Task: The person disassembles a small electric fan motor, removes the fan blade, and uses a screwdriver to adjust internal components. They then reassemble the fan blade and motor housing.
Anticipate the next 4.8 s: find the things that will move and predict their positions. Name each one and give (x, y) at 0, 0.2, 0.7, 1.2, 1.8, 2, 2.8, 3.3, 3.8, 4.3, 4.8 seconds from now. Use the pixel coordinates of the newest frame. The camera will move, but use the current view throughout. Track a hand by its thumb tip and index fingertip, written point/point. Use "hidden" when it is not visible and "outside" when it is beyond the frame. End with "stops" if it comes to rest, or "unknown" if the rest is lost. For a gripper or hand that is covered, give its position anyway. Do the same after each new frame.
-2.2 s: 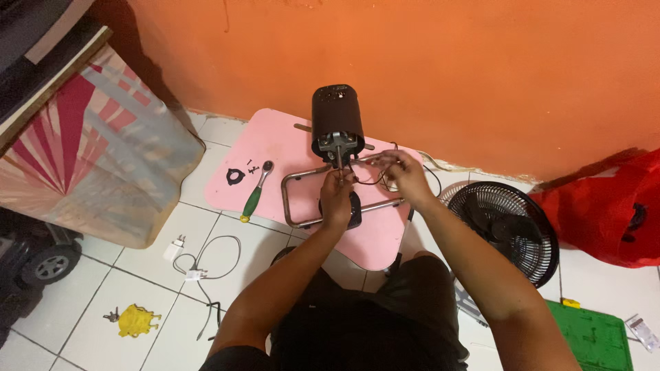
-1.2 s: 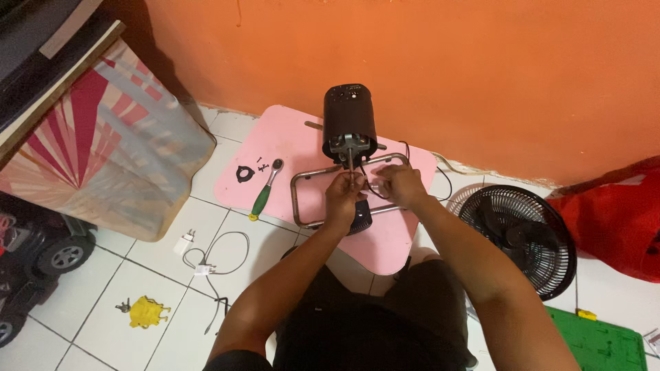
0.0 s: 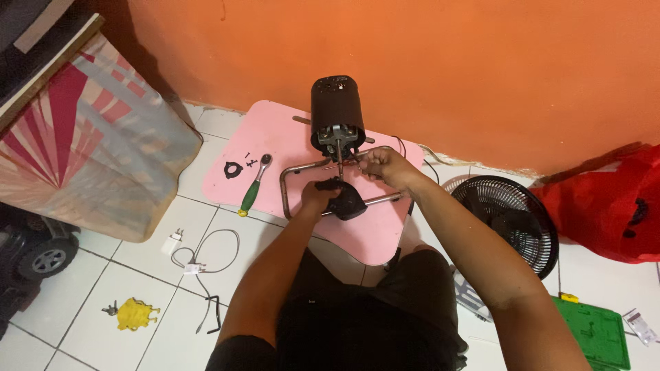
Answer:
black vented plastic motor cover: (345, 200) (345, 203) (360, 197) (360, 196) (362, 195) (368, 194) (358, 195) (357, 192) (358, 191) (357, 187) (357, 198)
left hand: (338, 192)/(323, 184) (342, 190)/(345, 184) (357, 181)/(360, 172) (359, 182)/(361, 172) (349, 171)/(358, 168) (350, 174)/(359, 170) (351, 162)/(359, 165) (350, 162)/(359, 164) (352, 162)/(356, 160) stops

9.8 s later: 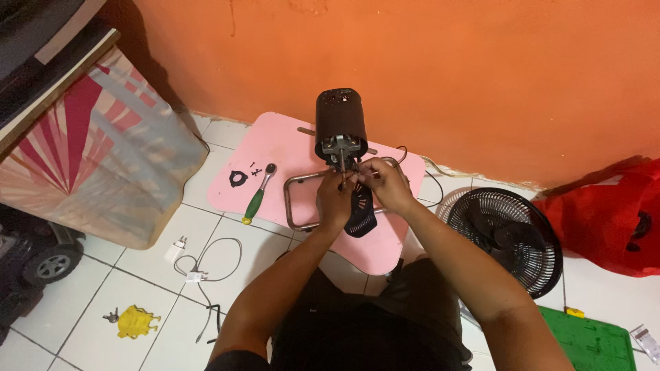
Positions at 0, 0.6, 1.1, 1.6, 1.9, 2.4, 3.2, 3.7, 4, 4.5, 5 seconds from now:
black vented plastic motor cover: (361, 210) (359, 211) (357, 210) (346, 201) (350, 207) (355, 209) (355, 212) (360, 211) (360, 212) (364, 219) (366, 218)
left hand: (355, 176)/(352, 173) (354, 178)/(352, 176) (354, 178)/(354, 179) (341, 183)/(346, 183) (344, 184)/(354, 180) (349, 178)/(360, 177) (352, 178)/(359, 178) (356, 179)/(361, 179) (355, 178)/(360, 180) (369, 187)/(365, 188) (368, 183)/(364, 184)

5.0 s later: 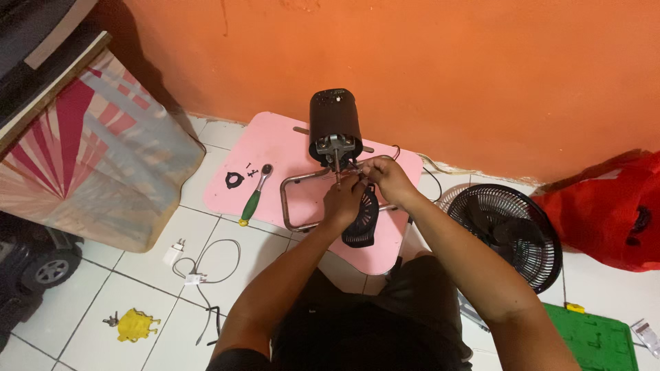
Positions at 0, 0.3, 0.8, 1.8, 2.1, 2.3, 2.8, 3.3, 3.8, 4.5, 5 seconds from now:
black vented plastic motor cover: (363, 216) (364, 217) (363, 217) (340, 199) (343, 200) (347, 198) (346, 183) (350, 202) (349, 212) (350, 217) (356, 209)
left hand: (365, 181)/(361, 181) (365, 183)/(365, 182) (364, 180)/(362, 183) (335, 181)/(341, 180) (334, 183)/(343, 184) (333, 182)/(338, 173) (324, 169)/(333, 167) (339, 198)/(345, 182) (341, 194)/(339, 180) (344, 194)/(346, 185) (350, 187)/(349, 179)
right hand: (365, 169)/(360, 170) (365, 171)/(359, 171) (362, 172)/(360, 173) (356, 180)/(362, 175) (361, 176)/(363, 173) (361, 173)/(367, 170) (365, 166)/(369, 165) (360, 170)/(366, 170) (363, 175)/(361, 174) (359, 181)/(360, 181) (359, 178)/(359, 177)

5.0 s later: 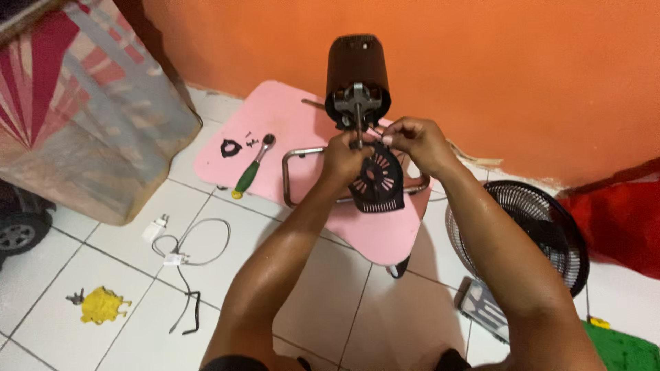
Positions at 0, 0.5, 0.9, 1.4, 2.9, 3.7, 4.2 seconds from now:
black vented plastic motor cover: (377, 178) (368, 173) (366, 174) (363, 175) (363, 172) (351, 161) (349, 155)
black fan power cord: (384, 136) (376, 130) (374, 132) (374, 134) (374, 136) (394, 157) (395, 157)
left hand: (371, 152)/(370, 142) (364, 142)/(363, 130) (364, 145)/(364, 135) (369, 142)/(365, 133) (365, 135)/(363, 135) (359, 140)/(363, 137) (349, 138)/(352, 135)
right hand: (385, 138)/(384, 137) (380, 132)/(379, 130) (377, 133)/(376, 131) (374, 138)/(378, 135) (378, 144)/(368, 128) (379, 137)/(368, 133) (374, 133)/(371, 136)

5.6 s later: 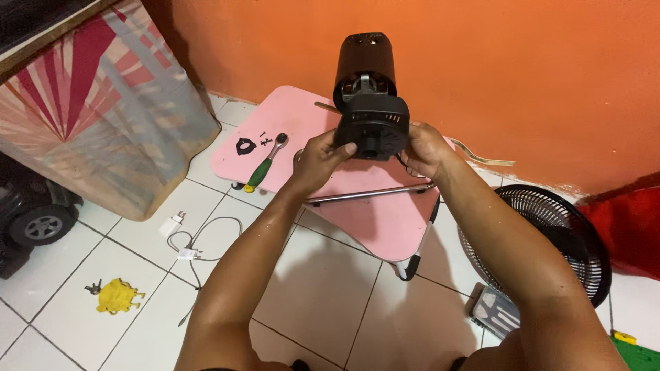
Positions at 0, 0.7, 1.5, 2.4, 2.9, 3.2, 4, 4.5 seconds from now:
black vented plastic motor cover: (372, 128) (367, 118) (365, 108) (358, 106) stops
black fan power cord: (403, 164) (399, 159) (398, 158) (393, 160) (394, 164) stops
left hand: (354, 145)/(357, 134) (349, 124)/(356, 119) (334, 122)/(334, 119) (377, 143)/(374, 137) (378, 142)/(377, 134) (380, 142)/(374, 129) (382, 151)/(375, 137) (388, 150)/(381, 144)
right hand: (396, 120)/(389, 128) (391, 124)/(387, 128) (394, 129)/(384, 127) (387, 137)/(385, 134) (384, 150)/(388, 147) (382, 151)/(382, 146) (389, 138)/(384, 148) (390, 135)/(389, 144)

